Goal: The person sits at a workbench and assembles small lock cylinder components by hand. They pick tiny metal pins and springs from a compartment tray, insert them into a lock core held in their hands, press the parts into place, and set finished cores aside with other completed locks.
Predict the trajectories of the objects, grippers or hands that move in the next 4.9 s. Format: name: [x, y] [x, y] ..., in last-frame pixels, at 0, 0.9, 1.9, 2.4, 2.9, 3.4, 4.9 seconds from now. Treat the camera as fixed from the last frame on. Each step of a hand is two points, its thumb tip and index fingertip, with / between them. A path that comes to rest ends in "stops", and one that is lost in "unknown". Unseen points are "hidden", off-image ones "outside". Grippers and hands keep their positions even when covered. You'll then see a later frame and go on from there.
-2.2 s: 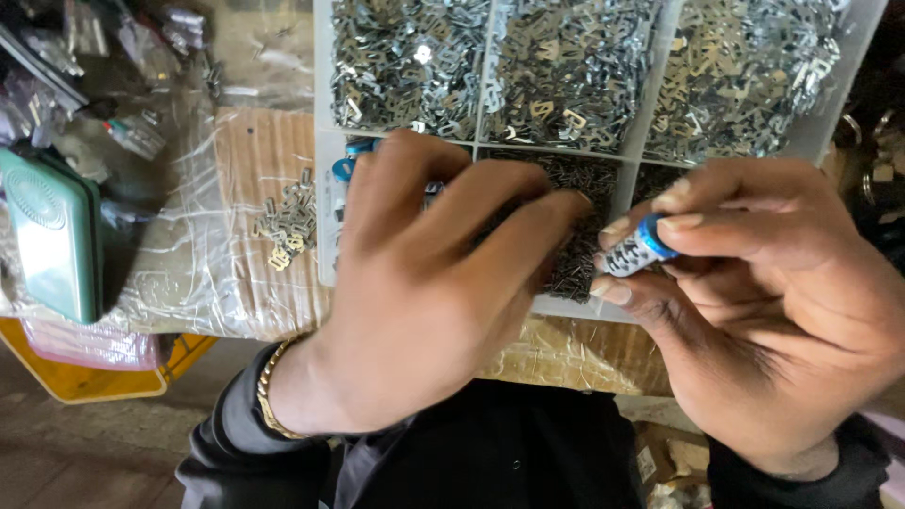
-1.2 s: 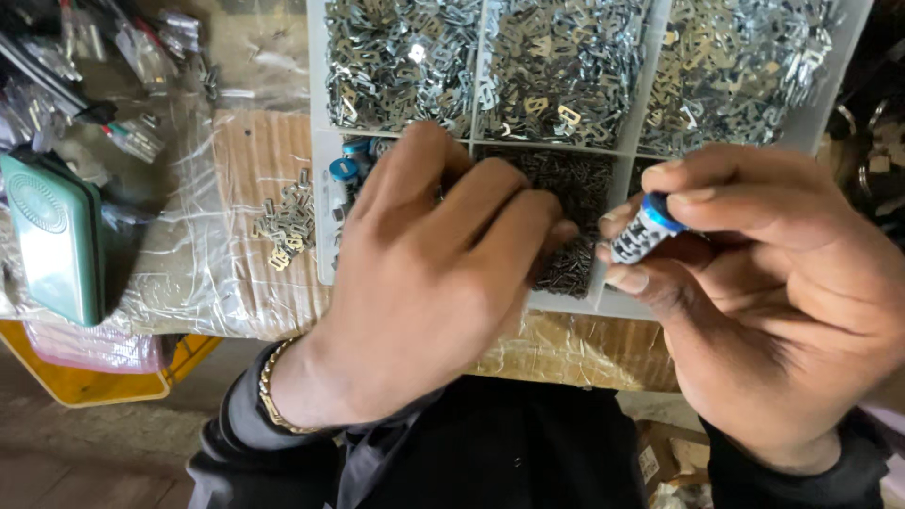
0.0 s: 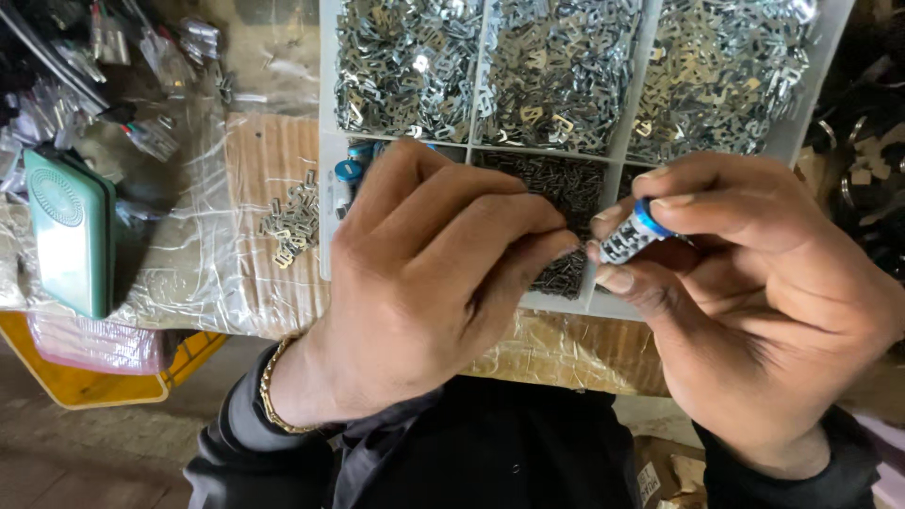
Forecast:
grey lock core with blue cap: [632, 233] [626, 238] [613, 242] [838, 424] [662, 425] [669, 426] [718, 462]
pair of black-headed keys on a ring: hidden hidden hidden hidden hidden [655, 430] [744, 363]
left hand: [577, 223]/[558, 196] [572, 218]/[545, 200] [561, 265]/[555, 245] [635, 312]/[672, 281] [832, 83]/outside [584, 391]/[689, 377] [686, 382]/[702, 298]
right hand: [619, 263]/[658, 200] [611, 262]/[648, 206] [612, 262]/[643, 212] [802, 433]/[896, 398] [639, 449]/[683, 425] [646, 450]/[698, 429] [700, 492]/[757, 457]

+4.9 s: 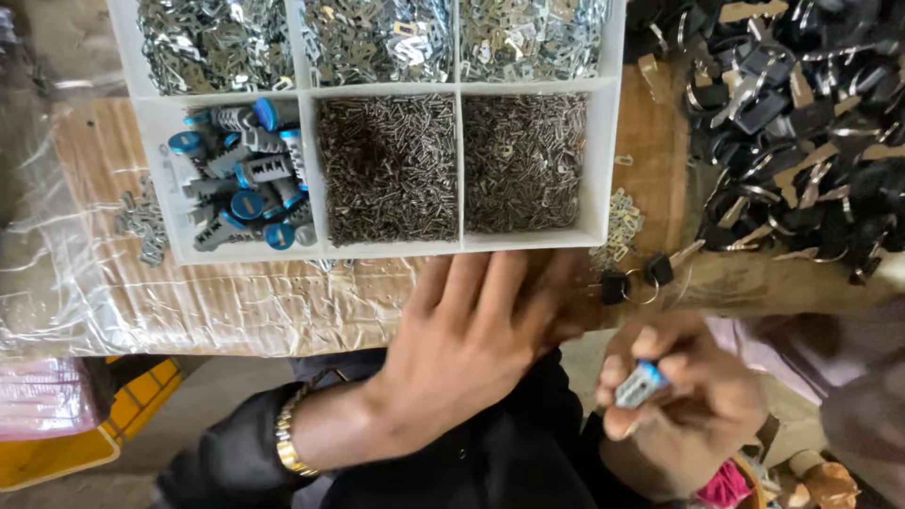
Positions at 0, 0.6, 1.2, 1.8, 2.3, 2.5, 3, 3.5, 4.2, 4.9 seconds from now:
grey lock core with blue cap: [639, 385] [513, 396] [479, 378] [402, 393] [497, 396] [495, 385] [487, 375] [495, 370] [510, 375] [613, 405]
left hand: [583, 307]/[580, 220] [363, 371]/[366, 360] [440, 378]/[424, 365] [361, 447]/[363, 428] [394, 345]/[364, 275] [406, 337]/[377, 263] [359, 335]/[343, 345] [344, 365]/[341, 339] [490, 381]/[488, 372] [540, 283]/[569, 233]
right hand: [629, 417]/[670, 371] [508, 429]/[530, 365] [480, 405]/[484, 351] [425, 435]/[414, 397] [500, 429]/[511, 366] [503, 419]/[513, 358] [484, 403]/[497, 347] [497, 396]/[504, 346] [509, 404]/[517, 352] [609, 431]/[628, 394]

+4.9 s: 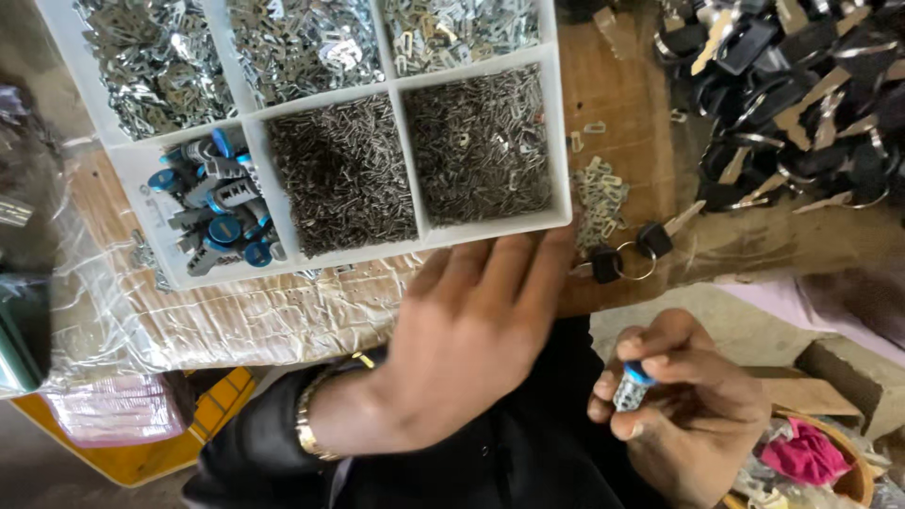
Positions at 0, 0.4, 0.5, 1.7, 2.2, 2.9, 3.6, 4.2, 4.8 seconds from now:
grey lock core with blue cap: [632, 387] [629, 382] [633, 388] [536, 370] [582, 369] [479, 379] [447, 371] [487, 380] [498, 370]
left hand: [533, 268]/[552, 213] [505, 297]/[531, 233] [492, 316]/[525, 241] [511, 398]/[508, 395] [506, 355]/[527, 321] [424, 418]/[425, 416] [301, 301]/[215, 243] [309, 370]/[299, 355] [479, 383]/[457, 377]
right hand: [629, 415]/[647, 375] [626, 414]/[645, 370] [630, 420]/[647, 375] [540, 401]/[551, 347] [577, 393]/[593, 352] [490, 402]/[489, 372] [457, 401]/[445, 350] [499, 407]/[489, 351] [515, 386]/[507, 343]

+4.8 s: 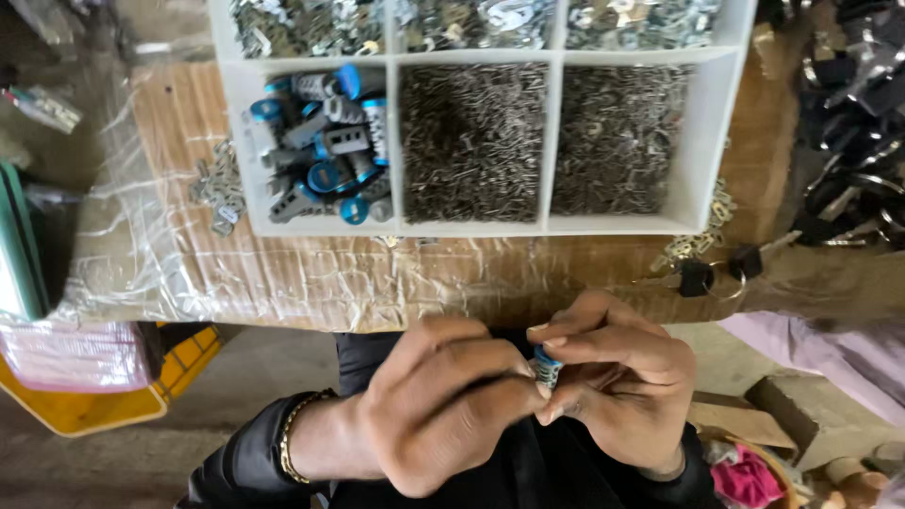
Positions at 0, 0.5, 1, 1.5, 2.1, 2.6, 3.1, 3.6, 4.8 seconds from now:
grey lock core with blue cap: [544, 368] [659, 386] [657, 409] [634, 392] [557, 354] [599, 400] [752, 326] [489, 362] hidden
pair of black-headed keys on a ring: [721, 274] [721, 274] [721, 274] [721, 274] [721, 274] [721, 274] [717, 337] [390, 378] hidden
left hand: [545, 379]/[535, 370] [632, 305]/[673, 244] [543, 335]/[558, 298] [523, 359]/[552, 332] [534, 387]/[540, 361] [629, 430]/[631, 383] [635, 372]/[655, 339] [436, 374]/[415, 361] [346, 181]/[333, 131]
right hand: [561, 386]/[556, 342] [659, 419]/[670, 375] [669, 432]/[668, 391] [633, 421]/[663, 374] [562, 383]/[571, 333] [609, 406]/[631, 366] [782, 310]/[754, 289] [510, 367]/[518, 357] [452, 211]/[449, 160]

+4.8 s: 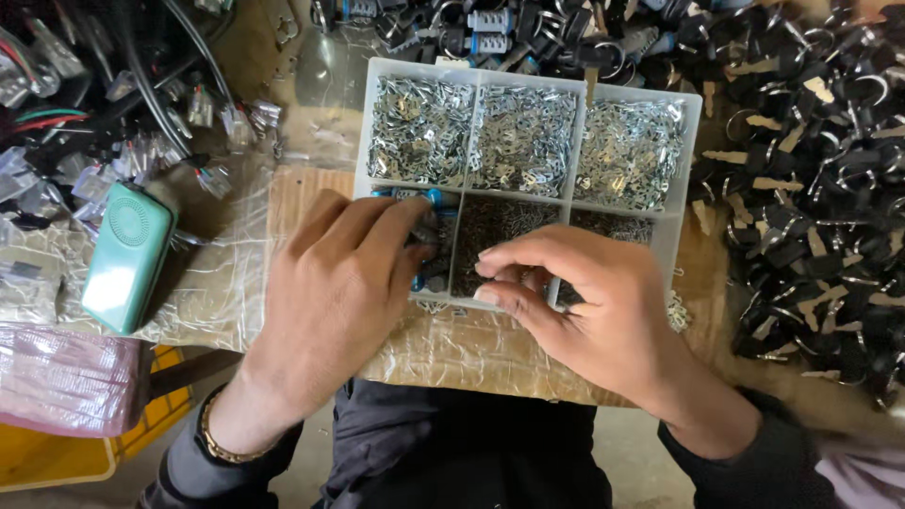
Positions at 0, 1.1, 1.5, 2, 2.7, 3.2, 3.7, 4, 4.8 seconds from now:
grey lock core with blue cap: [424, 226] [576, 250] [573, 250] [567, 272] [562, 271] [560, 267] [558, 272] [567, 270] [565, 273]
left hand: [405, 260]/[406, 225] [530, 263]/[526, 238] [525, 276]/[509, 255] [541, 272]/[534, 255] [538, 267]/[533, 251] [522, 262]/[513, 251] [548, 277]/[529, 253] [526, 271]/[533, 244] [528, 274]/[519, 256]
right hand: [485, 292]/[489, 256] [565, 275]/[582, 216] [571, 267]/[589, 217] [561, 288]/[581, 250] [563, 286]/[580, 251] [568, 276]/[577, 245] [562, 294]/[577, 266] [566, 287]/[584, 243] [564, 281]/[586, 251]

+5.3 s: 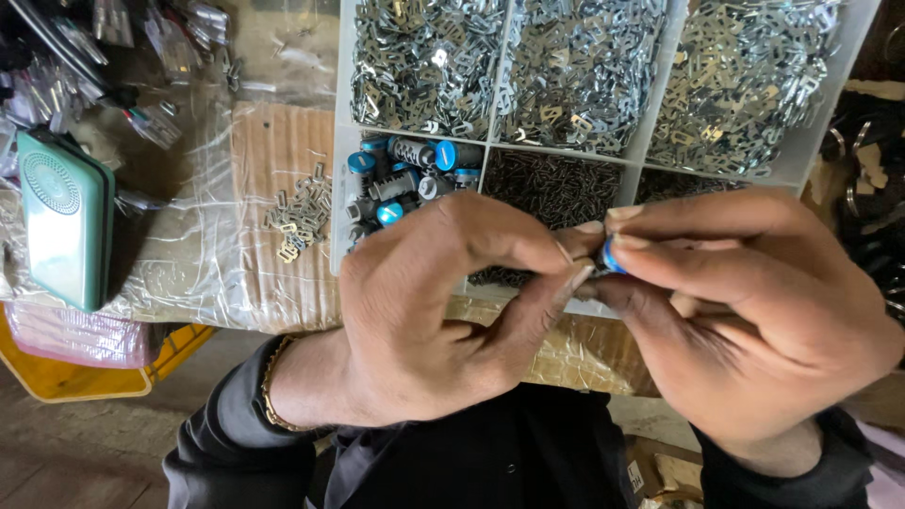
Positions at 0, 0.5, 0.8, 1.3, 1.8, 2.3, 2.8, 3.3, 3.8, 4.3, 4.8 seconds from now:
grey lock core with blue cap: [607, 257] [641, 219] [635, 226] [618, 245] [604, 248] [647, 218] [649, 226] [628, 246] [622, 244] [597, 249] [604, 257]
left hand: [566, 265]/[545, 251] [569, 254]/[564, 233] [564, 227]/[549, 198] [588, 265]/[578, 242] [591, 274]/[566, 251] [576, 243]/[577, 213] [585, 226]/[562, 208] [597, 264]/[589, 242] [571, 262]/[569, 238] [558, 289]/[513, 298] [548, 283]/[517, 288]
right hand: [606, 271]/[638, 239] [639, 242]/[673, 179] [631, 246]/[664, 192] [627, 265]/[651, 213] [613, 267]/[634, 237] [638, 251]/[681, 188] [642, 248]/[685, 190] [631, 269]/[660, 221] [630, 260]/[654, 209] [614, 260]/[628, 220] [601, 289]/[630, 236]

